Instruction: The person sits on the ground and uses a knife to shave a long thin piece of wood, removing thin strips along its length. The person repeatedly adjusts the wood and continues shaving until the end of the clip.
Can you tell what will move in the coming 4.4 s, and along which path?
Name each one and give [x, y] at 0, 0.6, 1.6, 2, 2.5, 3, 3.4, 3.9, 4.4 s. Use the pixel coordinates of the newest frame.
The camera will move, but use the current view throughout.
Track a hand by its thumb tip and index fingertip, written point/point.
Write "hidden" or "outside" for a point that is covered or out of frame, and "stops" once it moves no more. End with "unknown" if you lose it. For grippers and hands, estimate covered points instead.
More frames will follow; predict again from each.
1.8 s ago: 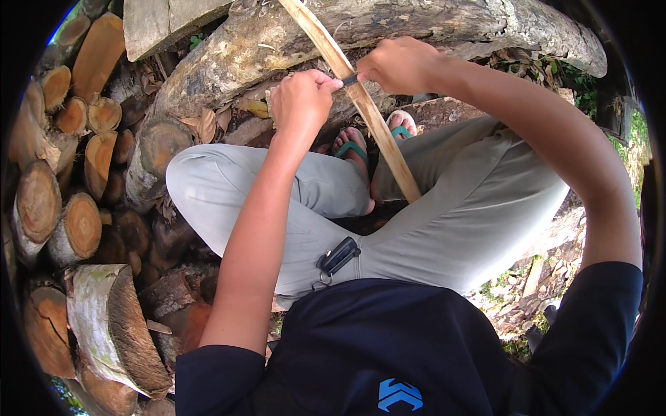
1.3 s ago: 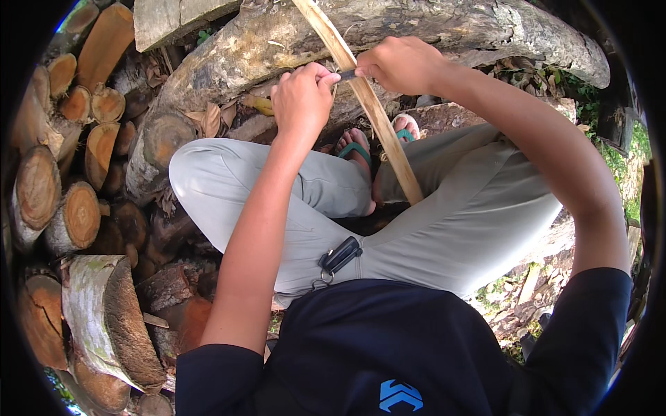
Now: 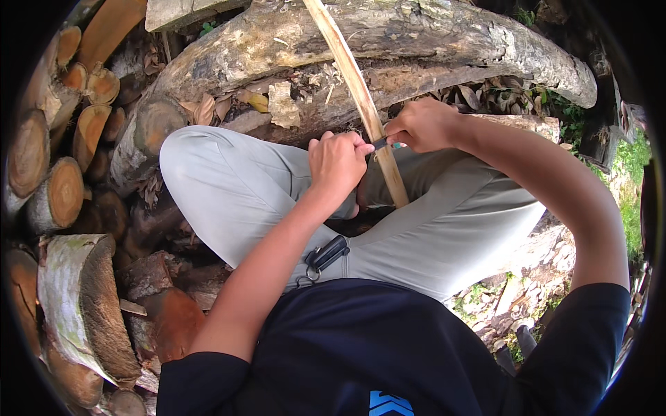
knife with wooden handle: [381, 144] [360, 84] [365, 88] [368, 92] [384, 135] [369, 94] [379, 129] [371, 117] [380, 131]
left hand: [368, 147]/[359, 150] [347, 85]/[337, 86] [352, 89]/[344, 92] [357, 98]/[346, 100] [371, 137]/[363, 138] [355, 95]/[345, 96] [366, 132]/[357, 134] [361, 123]/[352, 125] [368, 135]/[360, 136]
right hand: [397, 138]/[395, 137] [376, 85]/[376, 84] [385, 87]/[381, 88] [386, 95]/[386, 93] [399, 128]/[398, 127] [385, 94]/[385, 94] [396, 125]/[394, 126] [389, 118]/[391, 118] [397, 131]/[397, 131]

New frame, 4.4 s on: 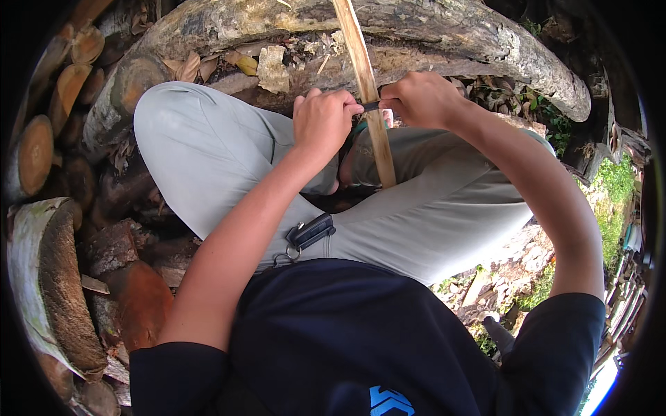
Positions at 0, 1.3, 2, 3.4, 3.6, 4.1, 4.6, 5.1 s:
knife with wooden handle: [373, 106] [385, 150] [374, 126] [387, 77] [406, 27] [388, 27] [380, 24] outside
left hand: [360, 109]/[351, 109] [372, 153]/[360, 152] [363, 132]/[355, 129] [343, 100]/[327, 81] [368, 132]/[340, 107] [291, 76]/[301, 87] [342, 72]/[332, 83] outside/[287, 8]
right hand: [391, 108]/[390, 109] [400, 137]/[398, 138] [397, 135]/[398, 129] [408, 79]/[411, 77] [426, 33]/[426, 35] [409, 32]/[418, 30] [401, 27]/[415, 33] outside

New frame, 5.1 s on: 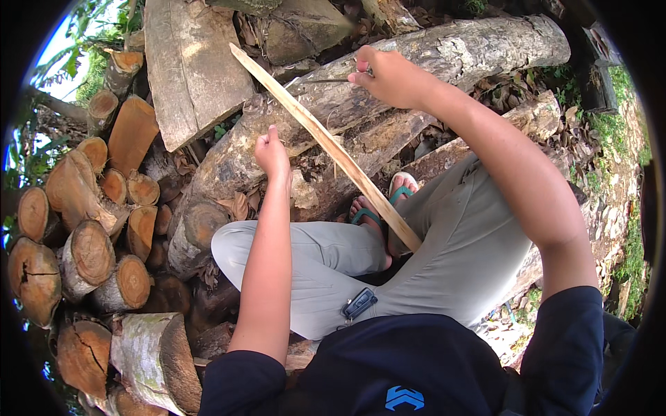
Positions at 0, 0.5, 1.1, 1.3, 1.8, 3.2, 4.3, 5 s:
knife with wooden handle: [338, 80] [359, 43] [340, 60] [309, 75] [373, 147] [386, 191] stops
left hand: [286, 121]/[285, 138] [292, 109]/[275, 120] [307, 166]/[296, 167] [324, 170]/[320, 170] [366, 193]/[375, 205] [365, 207]/[376, 222] [367, 203]/[375, 221] [358, 201]/[370, 219]
right hand: [351, 75]/[367, 68] [373, 44]/[390, 40] [361, 59]/[362, 50] [337, 79]/[326, 73] [396, 142]/[386, 139] [395, 188]/[411, 182] [400, 188]/[417, 180] [394, 185]/[410, 174]

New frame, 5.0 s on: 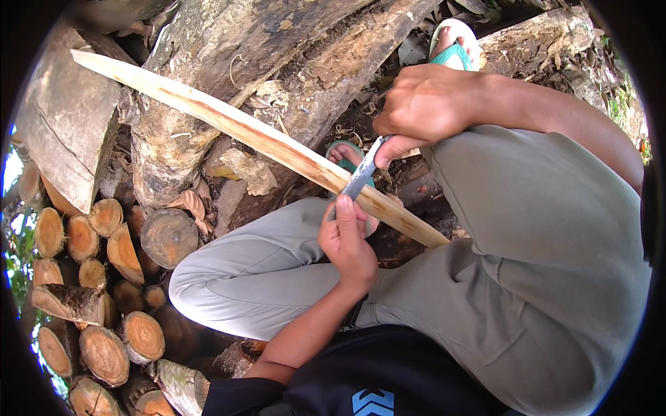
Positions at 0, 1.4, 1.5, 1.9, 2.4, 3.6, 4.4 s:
knife with wooden handle: [369, 161] [358, 156] [339, 146] [193, 149] [178, 164] [167, 191] [193, 162]
left hand: [328, 197]/[354, 217] [311, 196]/[342, 208] [289, 197]/[326, 206] [204, 213]/[235, 210] [193, 223]/[226, 218] [191, 237]/[221, 224] [208, 233]/[244, 227]
right hand: [384, 162]/[409, 126] [382, 75]/[411, 44] unknown

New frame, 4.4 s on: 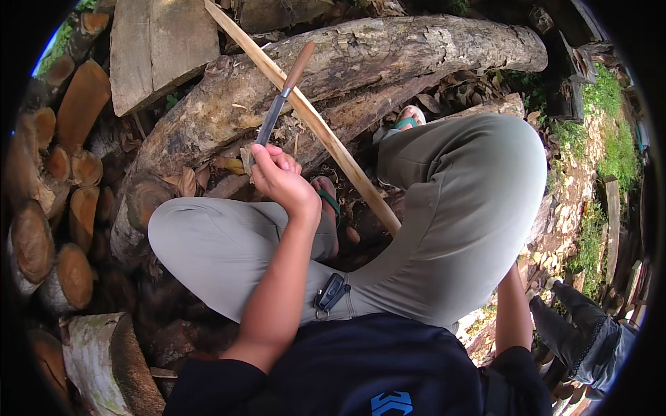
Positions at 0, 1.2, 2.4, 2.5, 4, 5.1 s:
knife with wooden handle: [283, 96] [306, 104] [345, 153] [345, 155] [342, 157] [335, 145]
left hand: [252, 147]/[276, 155] [276, 139]/[300, 151] [318, 170]/[333, 185] [317, 171]/[333, 185] [316, 161]/[331, 174] [305, 149]/[320, 162]
right hand: [462, 203]/[462, 191] [446, 213]/[445, 200] [354, 149]/[369, 146] [354, 149]/[371, 148] [352, 153]/[371, 159] [345, 141]/[372, 145]

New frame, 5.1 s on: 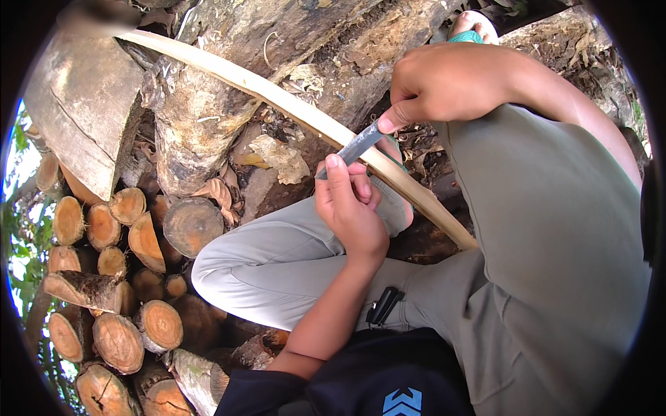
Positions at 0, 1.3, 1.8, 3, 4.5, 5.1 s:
knife with wooden handle: [370, 135] [385, 138] [382, 140] [322, 114] [373, 129] [374, 145]
left hand: [323, 159]/[354, 170] [351, 162]/[378, 172] [354, 155]/[372, 168] [293, 133]/[318, 142] [344, 145]/[363, 161] [340, 160]/[365, 169]
right hand: [387, 127]/[435, 112] [392, 126]/[448, 126] [393, 131]/[412, 134] [338, 105]/[375, 100] [385, 122]/[407, 92] [386, 136]/[417, 128]

